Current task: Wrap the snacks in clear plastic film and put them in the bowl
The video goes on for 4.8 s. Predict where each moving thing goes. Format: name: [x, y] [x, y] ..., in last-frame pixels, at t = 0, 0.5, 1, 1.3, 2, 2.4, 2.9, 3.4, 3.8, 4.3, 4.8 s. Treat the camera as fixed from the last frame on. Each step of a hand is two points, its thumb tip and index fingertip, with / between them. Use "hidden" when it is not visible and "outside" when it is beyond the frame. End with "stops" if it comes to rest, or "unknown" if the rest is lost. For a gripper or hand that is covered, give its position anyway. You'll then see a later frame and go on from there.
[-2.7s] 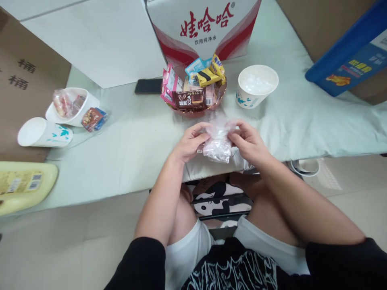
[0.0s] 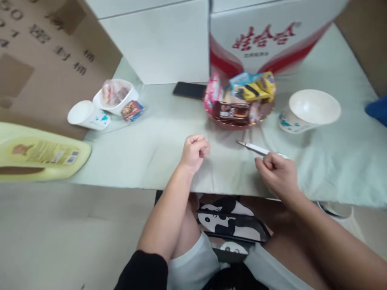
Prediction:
clear plastic film: [133, 111] [124, 116] [151, 118] [219, 132] [214, 135] [213, 135] [211, 136] [221, 149] [226, 150] [213, 146] [221, 150]
blue and brown cookie packet: [132, 110] [129, 114] [156, 116] [226, 130] [212, 135] [212, 135] [210, 136] [219, 148] [225, 150] stops
white utility knife: [259, 149] hidden hidden hidden [253, 145] [255, 149] [224, 151] [246, 147] [260, 152] stops
left hand: [212, 144]/[192, 149] [155, 127]/[156, 140] [185, 132]/[181, 144] [211, 164]/[210, 166] [218, 138]/[206, 122] [214, 149]/[206, 127] [213, 150]/[204, 130] [223, 159]/[214, 140] [222, 159]/[221, 140] [201, 140]/[195, 142] [202, 148]/[203, 142]
right hand: [253, 159]/[271, 171] [132, 117]/[124, 113] [155, 126]/[152, 120] [217, 139]/[213, 127] [256, 149]/[255, 138] [254, 153]/[247, 155] [222, 155]/[219, 161] [246, 150]/[243, 146] [240, 158]/[234, 145] [247, 157]/[244, 158] [246, 158]/[246, 147]

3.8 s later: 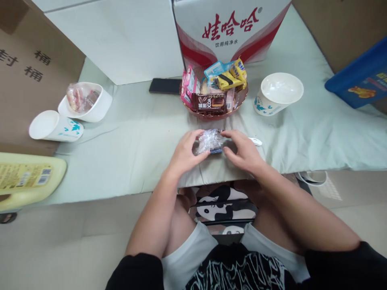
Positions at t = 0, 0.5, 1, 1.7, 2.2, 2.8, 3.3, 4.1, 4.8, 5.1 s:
clear plastic film: [210, 142] [197, 140] [205, 142] [201, 156] [204, 148] [193, 136] [166, 135] [204, 143] [202, 155] [201, 152]
blue and brown cookie packet: [210, 142] [209, 144] [209, 142] [209, 143] [221, 140] [245, 92] [206, 72] stops
left hand: [208, 151]/[204, 133] [183, 135]/[179, 138] [188, 144]/[187, 137] [201, 148]/[196, 153] [195, 139]/[194, 141] [179, 130]/[179, 134] [172, 136]/[173, 143] [185, 132]/[185, 131] [173, 131]/[168, 140] [179, 142]/[169, 126]
right hand: [225, 148]/[217, 135] [230, 145]/[228, 146] [230, 146]/[228, 135] [212, 154]/[210, 142] [213, 143]/[214, 130] [231, 86]/[238, 82] [205, 114]/[208, 95] [229, 127]/[226, 129] [242, 132]/[241, 133] [226, 141]/[228, 130]

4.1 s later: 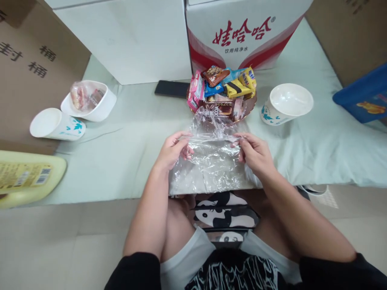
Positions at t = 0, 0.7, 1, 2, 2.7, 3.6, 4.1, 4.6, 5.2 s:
clear plastic film: [212, 153] [209, 165] [207, 161] [221, 158] [213, 156] [221, 156] [227, 152] [231, 150] [221, 133]
left hand: [191, 139]/[191, 137] [180, 137]/[174, 146] [184, 149]/[175, 131] [183, 137]/[206, 136] [199, 151]/[197, 149] [219, 152]/[211, 146] [220, 149]/[212, 140] [214, 140]/[214, 143] [228, 146]/[221, 151]
right hand: [236, 136]/[233, 138] [250, 142]/[248, 143] [232, 150]/[234, 138] [225, 147]/[227, 149] [232, 149]/[231, 153] [229, 151]/[230, 151] [240, 144]/[235, 140] [252, 141]/[245, 147] [224, 169]/[220, 165]

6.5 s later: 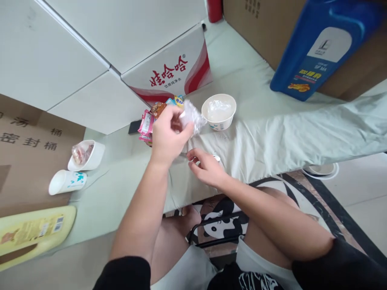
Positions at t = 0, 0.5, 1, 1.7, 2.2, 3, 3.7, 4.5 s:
blue and brown cookie packet: [158, 110] [158, 110] [158, 110] [158, 113] [170, 108] [203, 98] [224, 63] [210, 25]
white paper cup with teal print: [219, 112] [219, 112] [219, 112] [223, 112] [232, 108] [238, 58] stops
brown basket of snacks: [154, 122] [154, 122] [154, 122] [168, 125] [178, 121] [216, 111] [244, 66] [222, 26]
right hand: [189, 164]/[186, 160] [190, 164]/[186, 164] [195, 159]/[197, 164] [222, 127]/[219, 126] [234, 120]/[232, 120] [258, 95]/[255, 88] [258, 103]/[265, 90] [233, 106]/[234, 97]

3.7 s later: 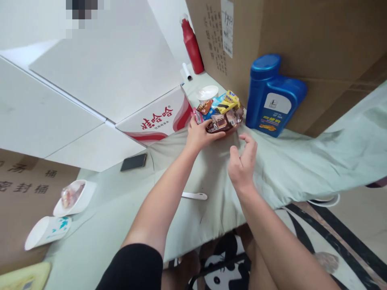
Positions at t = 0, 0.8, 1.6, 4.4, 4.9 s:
blue and brown cookie packet: [206, 108] [193, 80] hidden hidden hidden
white utility knife: [193, 196] [193, 196] [185, 198] [184, 187] [184, 187]
brown basket of snacks: [219, 114] [201, 83] [199, 103] stops
white paper cup with teal print: [48, 231] [48, 231] [48, 231] hidden [140, 183]
white rectangular bowl: [75, 199] [75, 199] [75, 199] hidden [155, 171]
left hand: [223, 135]/[210, 120] [222, 92]/[213, 78] [145, 208]/[149, 212] [143, 221]/[152, 217] [127, 211]/[128, 214]
right hand: [233, 148]/[237, 137] [212, 150]/[212, 142] [191, 199]/[193, 195] unknown

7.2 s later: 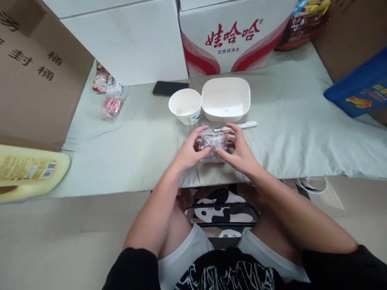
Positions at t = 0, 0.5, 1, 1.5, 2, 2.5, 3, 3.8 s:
white utility knife: [239, 126] [239, 126] [230, 133] [213, 143] [222, 141] [231, 135] [239, 136] [239, 136]
film-wrapped dark and silver snack: [213, 143] [211, 138] [196, 140] [201, 136] [177, 129] [210, 150] [203, 151] [209, 147]
left hand: [213, 150]/[209, 129] [205, 146]/[195, 128] [195, 146]/[188, 131] [205, 148]/[196, 129] [176, 134]/[161, 123] [198, 143]/[197, 140] [183, 143]/[175, 129] [188, 153]/[189, 156]
right hand: [214, 151]/[221, 126] [214, 141]/[219, 136] [237, 134]/[231, 131] [214, 150]/[216, 148] [224, 147]/[223, 144] [233, 138]/[227, 132] [224, 155]/[214, 153] [227, 159]/[223, 162]

